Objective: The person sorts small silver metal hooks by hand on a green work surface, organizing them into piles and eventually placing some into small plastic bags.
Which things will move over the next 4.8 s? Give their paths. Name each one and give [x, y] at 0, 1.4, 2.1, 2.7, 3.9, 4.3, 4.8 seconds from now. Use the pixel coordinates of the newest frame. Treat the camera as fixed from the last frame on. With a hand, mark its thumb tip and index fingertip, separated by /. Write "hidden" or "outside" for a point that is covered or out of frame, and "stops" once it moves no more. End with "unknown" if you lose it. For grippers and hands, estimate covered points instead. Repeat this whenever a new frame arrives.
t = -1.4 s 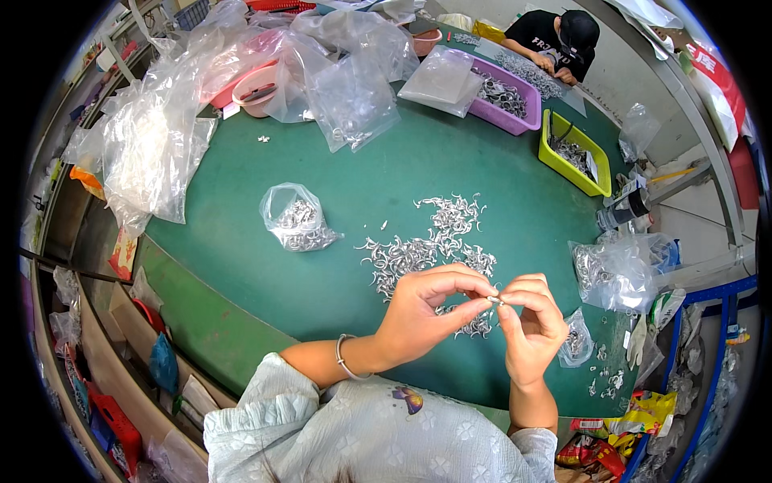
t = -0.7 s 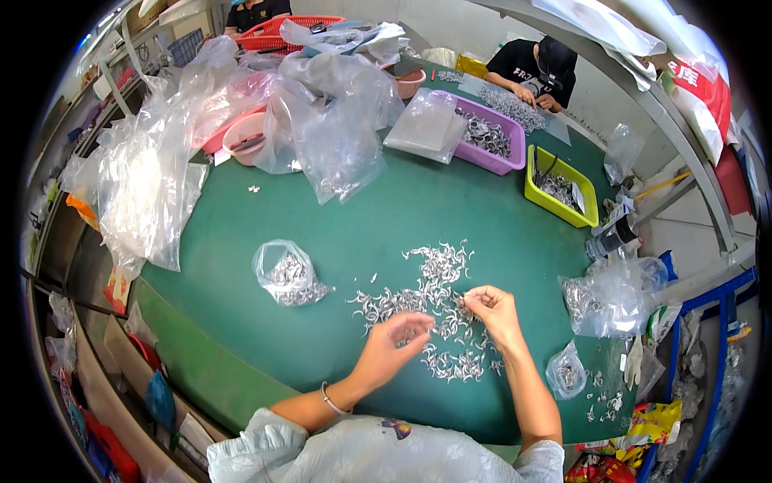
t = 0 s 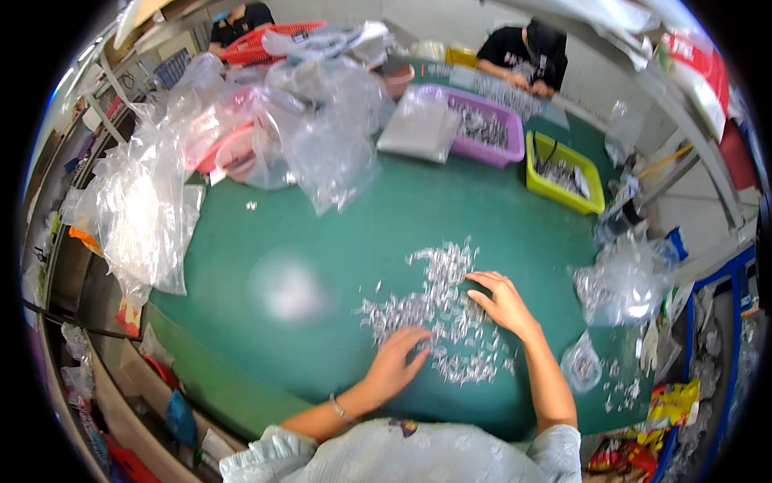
left hand: [425, 353]/[429, 335] [415, 378]/[424, 357] [424, 402]/[439, 384] [429, 401]/[442, 389] [428, 403]/[437, 387] [433, 412]/[438, 396] [438, 399]/[442, 393]
right hand: [469, 291]/[467, 270] [483, 387]/[496, 363] [466, 411]/[477, 388] [456, 415]/[464, 391] [473, 401]/[484, 379] [455, 412]/[463, 387] [463, 390]/[467, 384]

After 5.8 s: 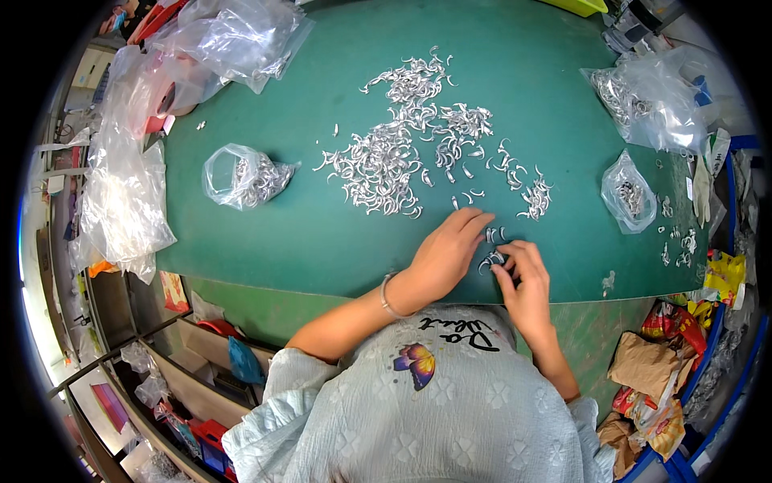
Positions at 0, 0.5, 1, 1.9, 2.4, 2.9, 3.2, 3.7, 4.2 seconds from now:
small bunch of silver hooks: hidden hidden hidden [383, 249] [372, 243] [367, 246] stops
left hand: [478, 243]/[490, 224] [466, 285]/[475, 272] [455, 277]/[463, 263] [434, 265]/[444, 245] [384, 256]/[390, 242] [385, 253]/[393, 242] [468, 276]/[486, 261] [475, 273]/[487, 248] [448, 260]/[454, 249]
right hand: [501, 265]/[506, 248] [509, 247]/[510, 236] [492, 269]/[497, 259] [550, 224]/[560, 204] [466, 295]/[467, 254] [526, 251]/[530, 226] [508, 264]/[514, 235] [509, 281]/[514, 256] [548, 251]/[557, 238]

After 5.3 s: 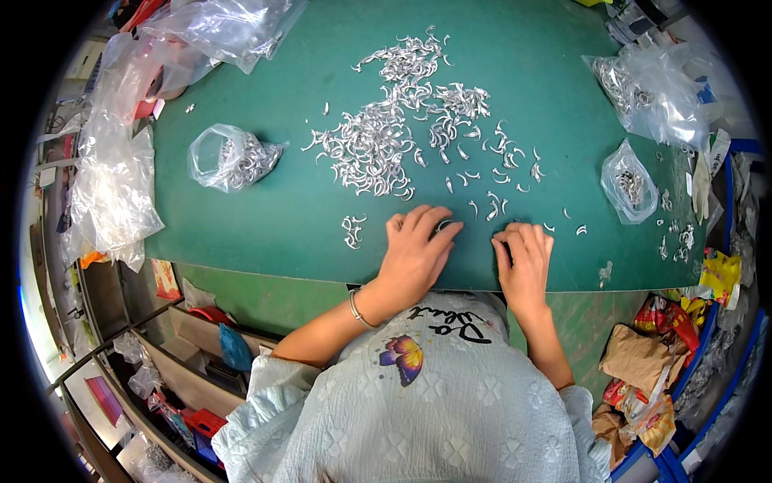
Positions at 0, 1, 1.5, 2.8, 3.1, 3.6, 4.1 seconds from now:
left hand: [442, 245]/[455, 225] [477, 243]/[483, 229] [465, 226]/[478, 209] [464, 228]/[474, 213] [466, 230]/[474, 219] [448, 229]/[459, 211] [452, 240]/[458, 223]
right hand: [497, 243]/[502, 238] [497, 228]/[503, 212] [493, 249]/[499, 232] [488, 253]/[494, 242] [496, 242]/[501, 231] [467, 237]/[469, 221] [473, 262]/[483, 244]

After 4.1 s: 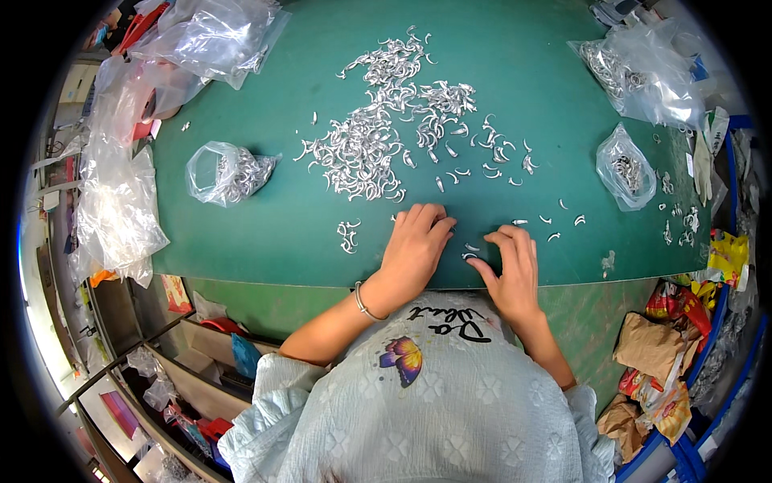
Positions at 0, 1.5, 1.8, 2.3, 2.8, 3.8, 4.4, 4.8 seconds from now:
small bunch of silver hooks: [403, 226] [403, 226] [403, 226] [403, 226] [403, 226] [392, 228] [364, 235] [356, 238]
left hand: [448, 239]/[453, 221] [452, 268]/[460, 251] [458, 263]/[467, 241] [463, 272]/[481, 248] [435, 281]/[440, 263] [371, 253]/[348, 219] [370, 254]/[362, 230] [373, 257]/[356, 235]
right hand: [471, 259]/[480, 241] [534, 215]/[541, 212] [498, 241]/[502, 233] [512, 244]/[518, 225] [553, 211]/[561, 199] [425, 230]/[425, 223] [406, 237]/[400, 224] [405, 243]/[391, 224]

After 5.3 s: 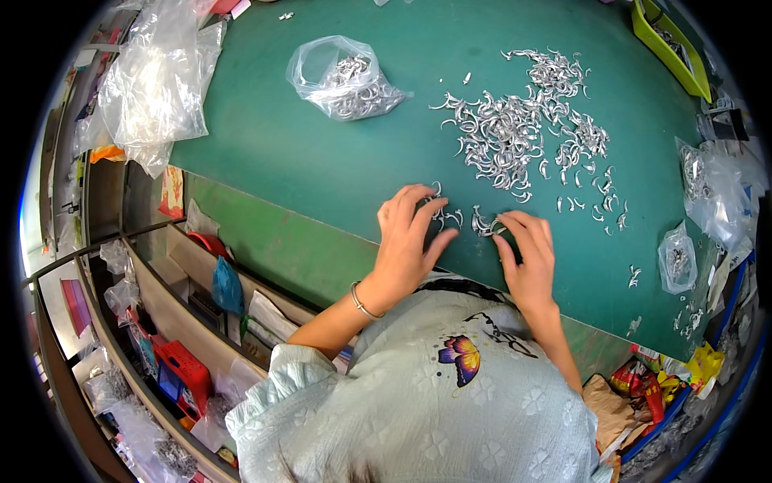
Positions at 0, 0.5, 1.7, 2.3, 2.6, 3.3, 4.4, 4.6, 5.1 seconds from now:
pile of small silver metal hooks: [531, 127] [531, 127] [558, 115] [572, 117] [568, 118] [550, 117] [560, 135] [561, 129] [565, 129]
small bunch of silver hooks: [444, 214] [462, 214] [367, 150] stops
small bunch of silver hooks: [485, 225] [467, 215] [370, 148] stops
single silver metal hook: hidden hidden [488, 178] [556, 196] [734, 200] hidden hidden hidden hidden
left hand: [450, 239]/[444, 201] [469, 258]/[461, 189] [436, 119]/[435, 112] [560, 203]/[573, 172] [517, 178]/[527, 142] [497, 167]/[494, 119] [514, 170]/[531, 149] [544, 197]/[569, 175] [538, 175]/[554, 154]
right hand: [496, 242]/[502, 218] [475, 229]/[478, 208] [539, 143]/[544, 121] [580, 205]/[582, 200] [735, 200]/[735, 201] [721, 186]/[721, 177] [597, 146]/[597, 137] [599, 159]/[598, 148] [613, 181]/[611, 176]

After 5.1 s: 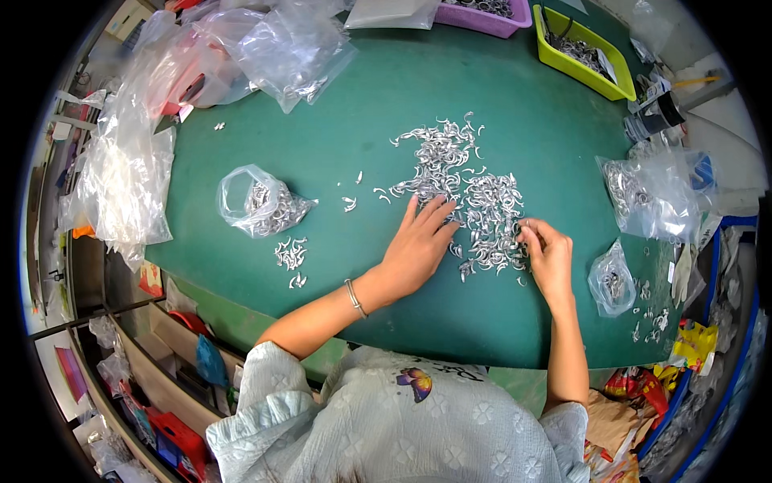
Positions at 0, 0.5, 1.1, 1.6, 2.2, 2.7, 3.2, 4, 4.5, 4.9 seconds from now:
pile of small silver metal hooks: [464, 196] [460, 194] [453, 200] [446, 206] [456, 210] [456, 204] [458, 207] [452, 210] [454, 208] [447, 209]
single silver metal hook: hidden hidden hidden hidden [566, 238] [676, 170] hidden hidden hidden hidden
left hand: [445, 245]/[457, 223] [447, 218]/[454, 196] [421, 252]/[427, 217] [408, 242]/[415, 216] [406, 266]/[418, 236] [409, 272]/[421, 249] [409, 277]/[419, 249] [431, 305]/[448, 286] [441, 292]/[454, 262] [425, 312]/[439, 292]
right hand: [524, 230]/[522, 225] [484, 247]/[485, 247] [473, 260]/[478, 261] [481, 244]/[484, 244] [571, 232]/[564, 229] [674, 170]/[676, 171] [643, 205]/[644, 192] [487, 312]/[494, 287] [448, 314]/[454, 276] [483, 306]/[491, 272]

